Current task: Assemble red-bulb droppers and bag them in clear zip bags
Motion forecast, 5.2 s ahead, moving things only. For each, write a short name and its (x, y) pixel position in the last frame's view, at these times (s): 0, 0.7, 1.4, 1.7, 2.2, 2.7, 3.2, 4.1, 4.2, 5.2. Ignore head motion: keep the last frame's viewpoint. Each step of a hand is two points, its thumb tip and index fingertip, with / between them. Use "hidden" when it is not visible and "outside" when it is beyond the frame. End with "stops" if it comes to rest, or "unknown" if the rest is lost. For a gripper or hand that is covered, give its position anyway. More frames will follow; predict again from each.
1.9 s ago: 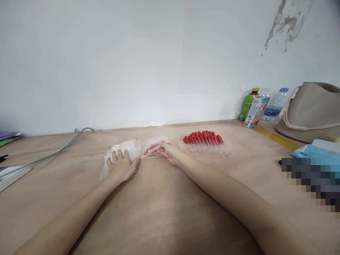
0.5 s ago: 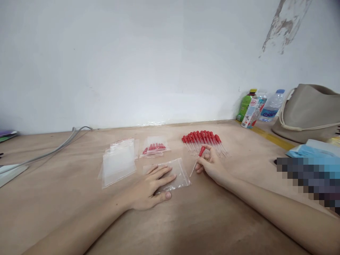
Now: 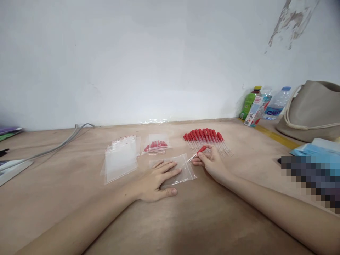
red-bulb dropper: (195, 155) (183, 169) (178, 176) (177, 174) stops
red-bulb dropper: hidden hidden hidden hidden (192, 142) (190, 137) (203, 151) (179, 169) (179, 168) (176, 170)
left hand: (175, 194)/(182, 170) (173, 186)/(176, 162) unknown
right hand: (196, 152)/(204, 148) (191, 170)/(194, 164) (191, 163)/(198, 176) (190, 166)/(193, 166) (190, 141)/(191, 142) (187, 137)/(190, 139) (202, 147)/(207, 141) (189, 167)/(191, 165) (189, 165)/(190, 165) (185, 140)/(187, 140)

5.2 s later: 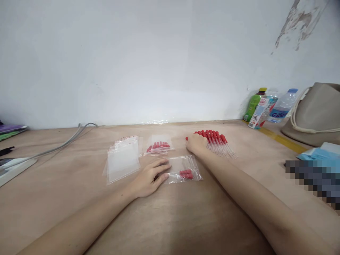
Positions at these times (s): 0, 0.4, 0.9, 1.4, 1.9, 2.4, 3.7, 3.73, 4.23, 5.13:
red-bulb dropper: (191, 145) (191, 136) (205, 156) (190, 166) (179, 168) stops
red-bulb dropper: hidden hidden hidden hidden hidden (204, 141) (194, 159) (194, 159) (184, 165) (178, 165)
right hand: (188, 142)/(189, 142) (190, 133)/(191, 138) (204, 151)/(208, 147) (196, 169)/(193, 167) (197, 158)/(195, 157) (198, 140)/(200, 140) (199, 155)/(201, 154) (199, 157)/(200, 156) (192, 163)/(194, 161) (177, 149)/(179, 144)

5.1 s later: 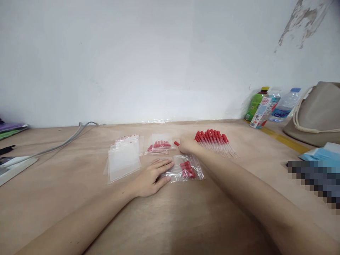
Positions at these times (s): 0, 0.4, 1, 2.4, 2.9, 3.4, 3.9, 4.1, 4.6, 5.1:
clear zip bag: (181, 168) (181, 168) (180, 167) (181, 167) (183, 165) (185, 134) (168, 143) stops
clear zip bag: hidden hidden hidden hidden (124, 165) (124, 165) (124, 165) (124, 161) (123, 159) (177, 172)
red-bulb dropper: (182, 147) (210, 139) (195, 156) (178, 160) hidden hidden hidden hidden hidden hidden
left hand: (170, 178)/(176, 163) (170, 178)/(176, 163) (170, 177)/(176, 161) (170, 178)/(176, 162) (170, 177)/(175, 161) (168, 176)/(173, 165) (151, 157)/(150, 148) (142, 154)/(132, 146) (132, 148)/(128, 149) (174, 196)/(182, 176)
right hand: (178, 148)/(179, 143) (209, 137)/(213, 127) (200, 155)/(204, 153) (192, 156)/(189, 158) (193, 158)/(190, 159) (194, 132)/(193, 131) (174, 145)/(175, 148) (185, 150)/(189, 156) (197, 146)/(200, 149) (187, 144)/(191, 143)

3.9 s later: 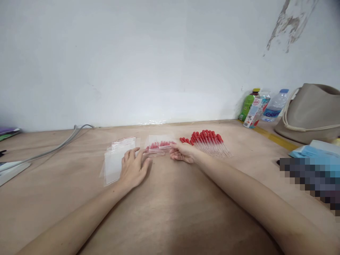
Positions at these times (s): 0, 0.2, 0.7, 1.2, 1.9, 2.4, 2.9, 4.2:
clear zip bag: (118, 167) (121, 164) (119, 161) (173, 173) (175, 174) (177, 173) (178, 171) (175, 171)
red-bulb dropper: hidden (187, 144) (187, 144) (186, 144) (186, 140) (205, 153) (192, 162) (179, 176)
left hand: (148, 158)/(147, 150) (138, 156)/(129, 148) (129, 151)/(125, 152) (170, 197)/(178, 176) (168, 184)/(177, 175) (169, 182)/(176, 168) (169, 184)/(176, 166) (169, 183)/(171, 169)
right hand: (170, 146)/(172, 149) (181, 151)/(185, 156) (193, 146)/(196, 149) (184, 145)/(187, 144) (186, 140)/(187, 142) (201, 152)/(211, 140) (199, 157)/(201, 156) (189, 177)/(191, 172)

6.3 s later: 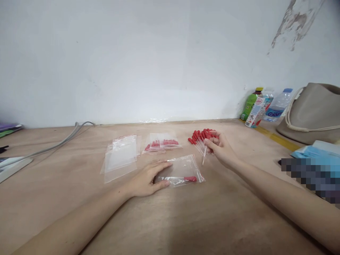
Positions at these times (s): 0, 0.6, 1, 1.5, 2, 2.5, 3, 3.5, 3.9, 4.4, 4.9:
red-bulb dropper: (206, 149) (195, 167) (183, 172) (181, 174) stops
red-bulb dropper: hidden (195, 146) (195, 146) (195, 146) (195, 145) (195, 137) (206, 152) (200, 159) (192, 166) (180, 169) (178, 171)
right hand: (204, 139)/(209, 134) (200, 166)/(199, 165) (195, 167)/(192, 162) (199, 156)/(198, 154) (191, 142)/(194, 143) (194, 135)/(194, 138) (205, 150)/(211, 144) (199, 161)/(204, 159) (198, 167)/(195, 161) (193, 167)/(189, 168) (200, 148)/(201, 149)

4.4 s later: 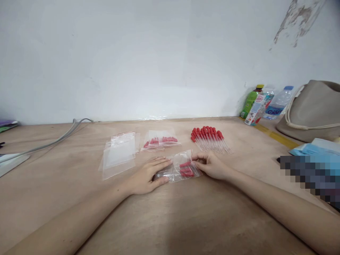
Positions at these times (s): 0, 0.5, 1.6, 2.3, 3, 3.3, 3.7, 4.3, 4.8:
red-bulb dropper: hidden (197, 145) (191, 146) (192, 157) (178, 165) stops
red-bulb dropper: hidden hidden hidden hidden hidden hidden (202, 140) (199, 140) (197, 152)
right hand: (191, 164)/(188, 165) (199, 146)/(200, 146) (187, 145)/(189, 139) (196, 157)/(200, 153) (192, 155)/(189, 156) (192, 160)/(194, 154) (199, 137)/(201, 140) (196, 138)/(200, 131) (200, 147)/(203, 146)

